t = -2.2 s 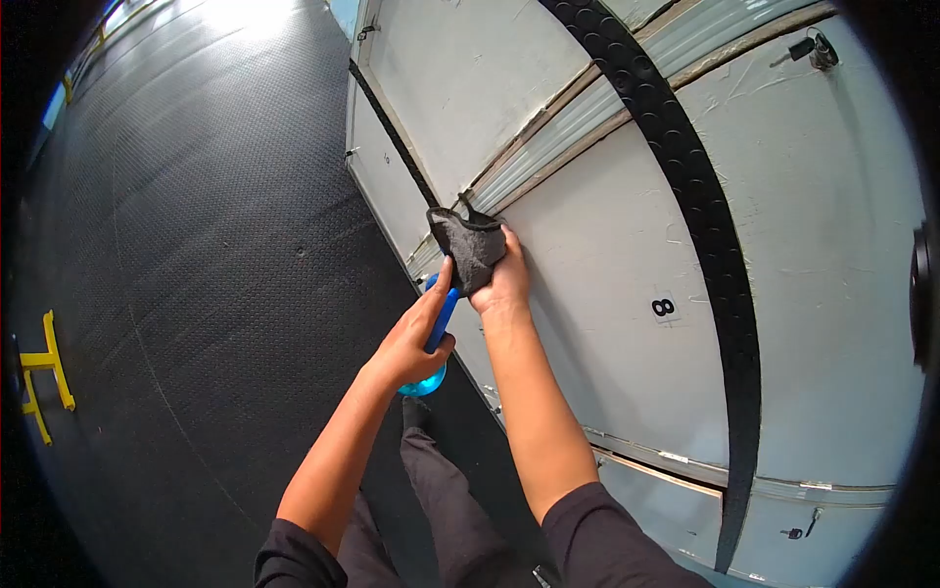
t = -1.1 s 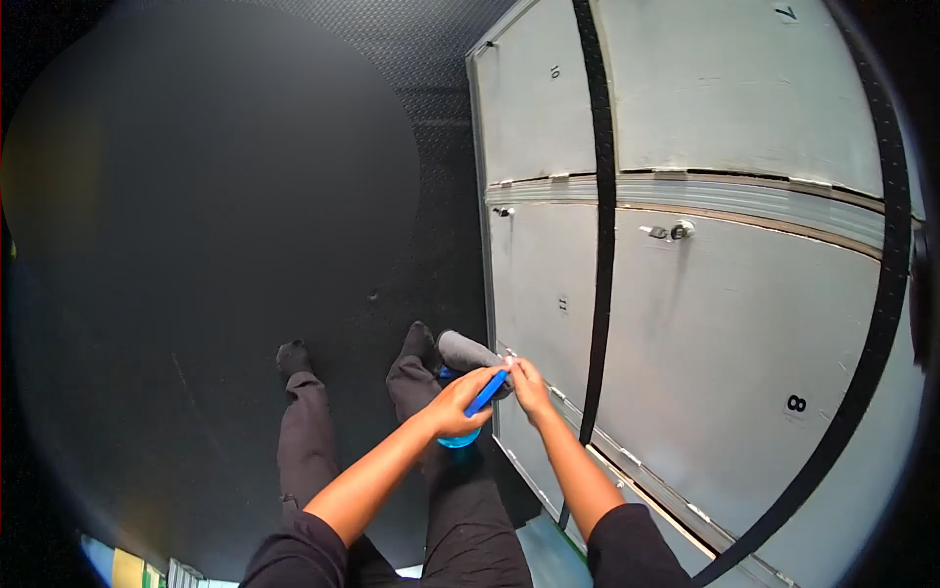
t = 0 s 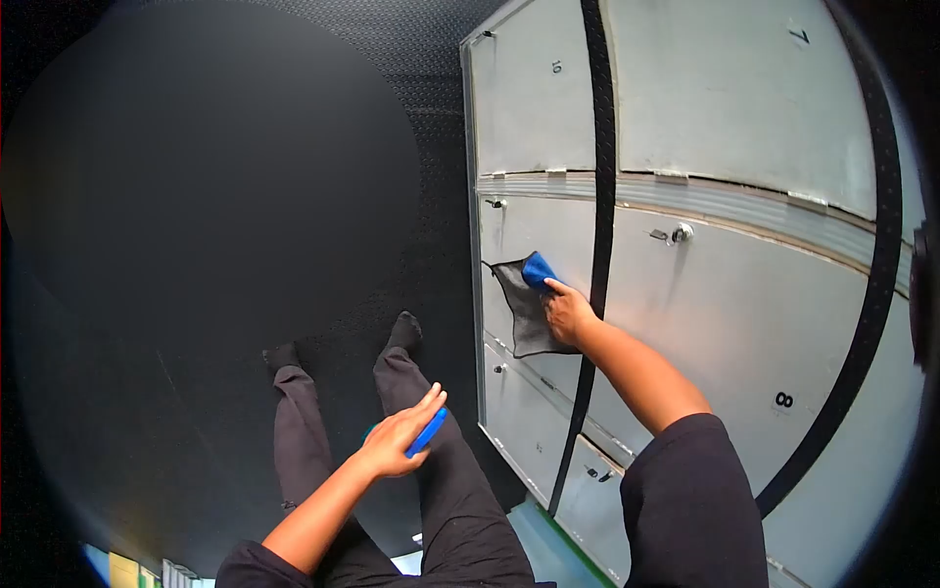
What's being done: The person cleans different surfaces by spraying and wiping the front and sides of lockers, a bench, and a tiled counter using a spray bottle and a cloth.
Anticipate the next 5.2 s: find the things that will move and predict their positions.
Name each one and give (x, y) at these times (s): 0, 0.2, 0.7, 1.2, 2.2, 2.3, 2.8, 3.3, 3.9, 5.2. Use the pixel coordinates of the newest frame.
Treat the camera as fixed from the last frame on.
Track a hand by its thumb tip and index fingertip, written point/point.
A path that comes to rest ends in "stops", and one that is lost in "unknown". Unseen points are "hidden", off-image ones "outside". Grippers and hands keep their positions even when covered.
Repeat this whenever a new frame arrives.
blue spray bottle: (421, 435) (415, 427) (396, 380) (395, 363) (367, 359) (364, 373) (396, 566) outside hidden outside
blue and grey cloth: (529, 303) (539, 223) (531, 304) (527, 334) (482, 288) (489, 334) (436, 461) outside hidden outside
left hand: (422, 451)/(446, 394) (419, 442)/(437, 382) (399, 394)/(407, 340) (395, 377)/(404, 324) (370, 364)/(368, 318) (367, 376)/(363, 331) (413, 563)/(451, 536) outside unknown
right hand: (554, 338)/(551, 310) (556, 271)/(551, 217) (539, 337)/(534, 296) (554, 379)/(540, 339) (494, 321)/(488, 303) (498, 364)/(503, 358) (491, 490)/(456, 485) outside unknown

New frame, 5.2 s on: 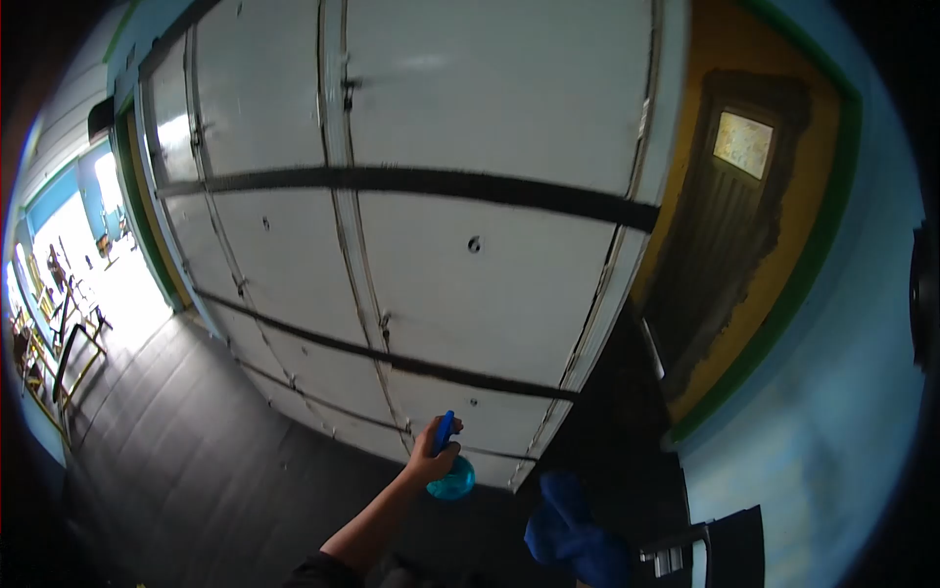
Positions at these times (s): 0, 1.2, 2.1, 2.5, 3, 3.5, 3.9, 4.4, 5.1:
blue spray bottle: (448, 462) (464, 501) (306, 347) (307, 312) (310, 318) (293, 258) (318, 229) (282, 319) (301, 360)
blue and grey cloth: (574, 535) (610, 485) (666, 53) outside (446, 3) outside outside (583, 75) (515, 221)
left hand: (453, 446)/(456, 425) (470, 491)/(469, 466) (316, 343)/(317, 289) (320, 318)/(306, 277) (323, 326)/(313, 288) (311, 241)/(297, 169) (342, 201)/(324, 121) (299, 305)/(290, 221) (314, 352)/(315, 285)
right hand: (598, 509)/(614, 509) (617, 414)/(633, 399) (606, 11)/(666, 7) outside (425, 17)/outside outside outside (545, 91)/(580, 49) (495, 239)/(511, 192)

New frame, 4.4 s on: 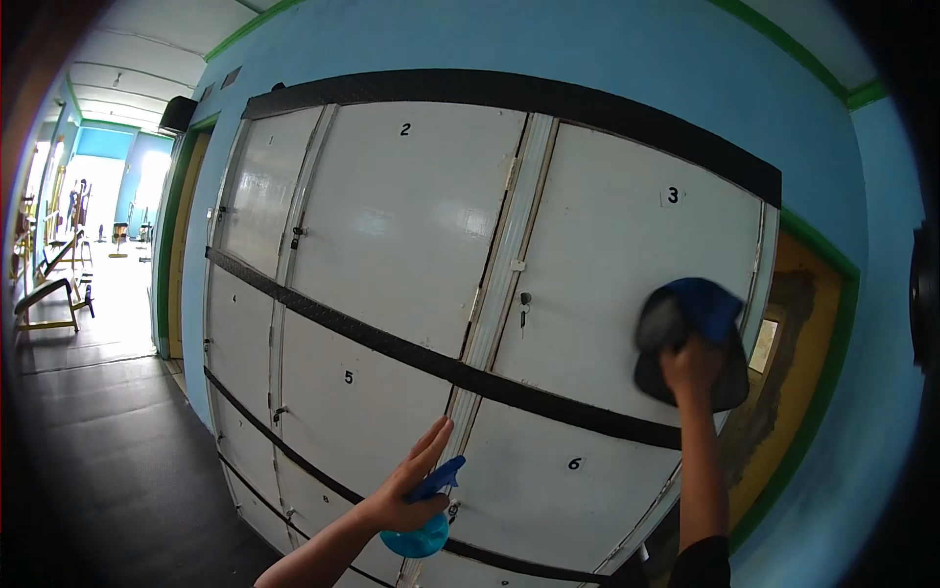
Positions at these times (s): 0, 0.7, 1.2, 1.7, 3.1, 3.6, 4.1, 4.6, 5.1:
blue spray bottle: (420, 514) (408, 546) (421, 556) (375, 566) outside outside outside stops
blue and grey cloth: (690, 335) (611, 446) (493, 452) (625, 488) (497, 566) (513, 553) (480, 565) (497, 567) outside
left hand: (436, 503)/(450, 424) (418, 539)/(438, 480) (425, 553)/(444, 502) (379, 563)/(391, 519) outside/(377, 582) outside outside stops
right hand: (660, 343)/(693, 311) (590, 458)/(614, 423) (474, 463)/(484, 434) (593, 470)/(613, 454) (490, 572)/(492, 554) (491, 567)/(506, 546) (474, 573)/(476, 563) (474, 574)/(486, 557) outside/(498, 585)

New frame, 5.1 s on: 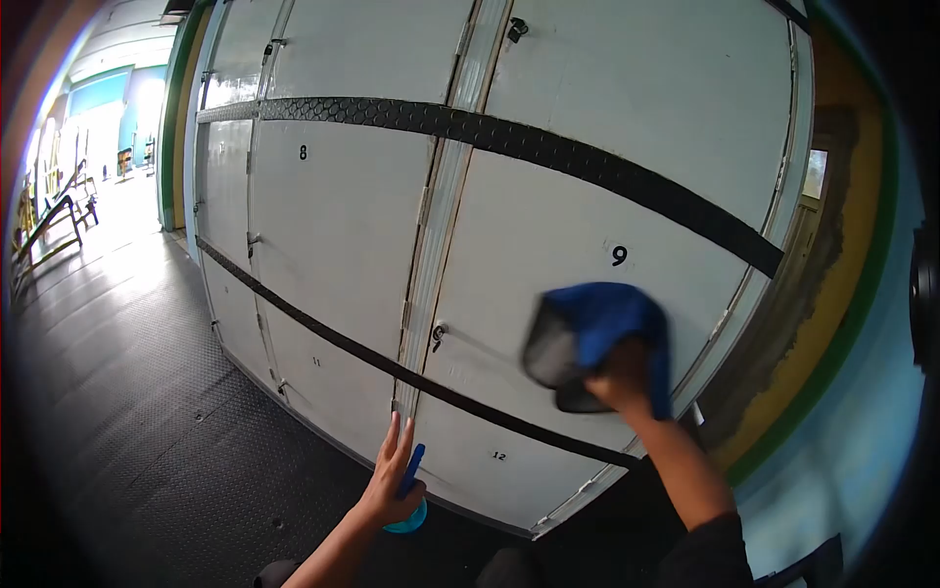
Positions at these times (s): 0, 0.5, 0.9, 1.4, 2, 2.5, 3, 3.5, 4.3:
blue spray bottle: (408, 497) (418, 493) (421, 483) (416, 499) (396, 497) (379, 491) (364, 507) (372, 499) (357, 489)
blue and grey cloth: (599, 341) (487, 315) (610, 379) (492, 425) (443, 430) (526, 469) (454, 493) (436, 476) (520, 536)
left hand: (415, 487)/(411, 422) (424, 490)/(423, 425) (427, 486)/(425, 420) (415, 498)/(418, 429) (387, 510)/(403, 440) (372, 498)/(380, 428) (353, 511)/(357, 444) (366, 515)/(360, 443) (363, 472)/(330, 420)
right hand: (577, 361)/(586, 313) (469, 342)/(471, 300) (578, 409)/(587, 377) (479, 436)/(473, 423) (432, 434)/(425, 424) (510, 472)/(500, 473) (451, 493)/(440, 488) (410, 475)/(398, 462) (519, 539)/(514, 528)

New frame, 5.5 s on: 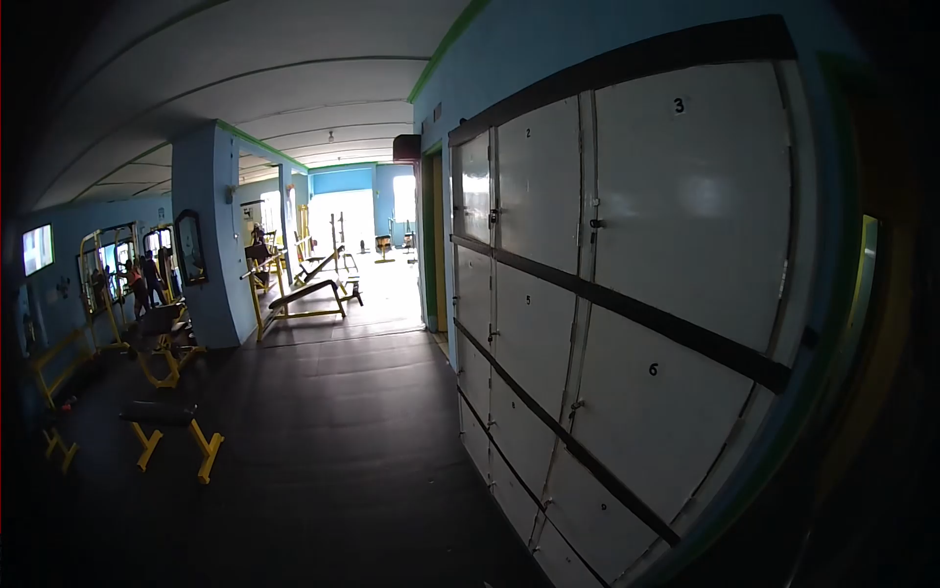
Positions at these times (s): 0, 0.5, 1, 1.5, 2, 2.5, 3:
blue spray bottle: hidden outside outside (846, 388) (841, 381) (766, 525) outside
blue and grey cloth: hidden outside (756, 542) (780, 543) (799, 543) (814, 542) (819, 544)

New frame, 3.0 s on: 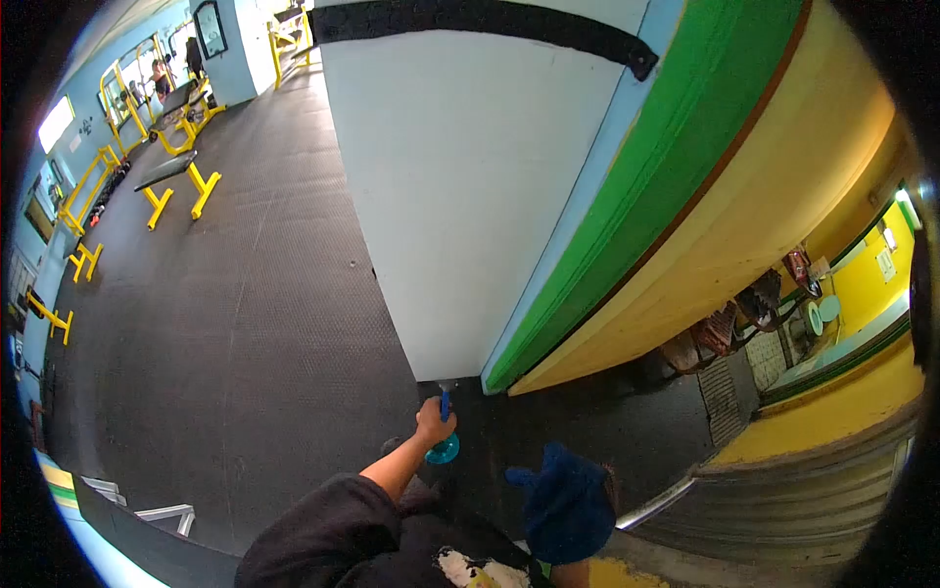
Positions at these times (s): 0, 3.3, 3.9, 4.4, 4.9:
blue spray bottle: (442, 431) (313, 267) (327, 293) (313, 318) (324, 351)
blue and grey cloth: (566, 503) outside outside outside (419, 71)
left hand: (450, 414)/(444, 404) (328, 304)/(311, 265) (340, 319)/(325, 279) (324, 338)/(310, 301) unknown

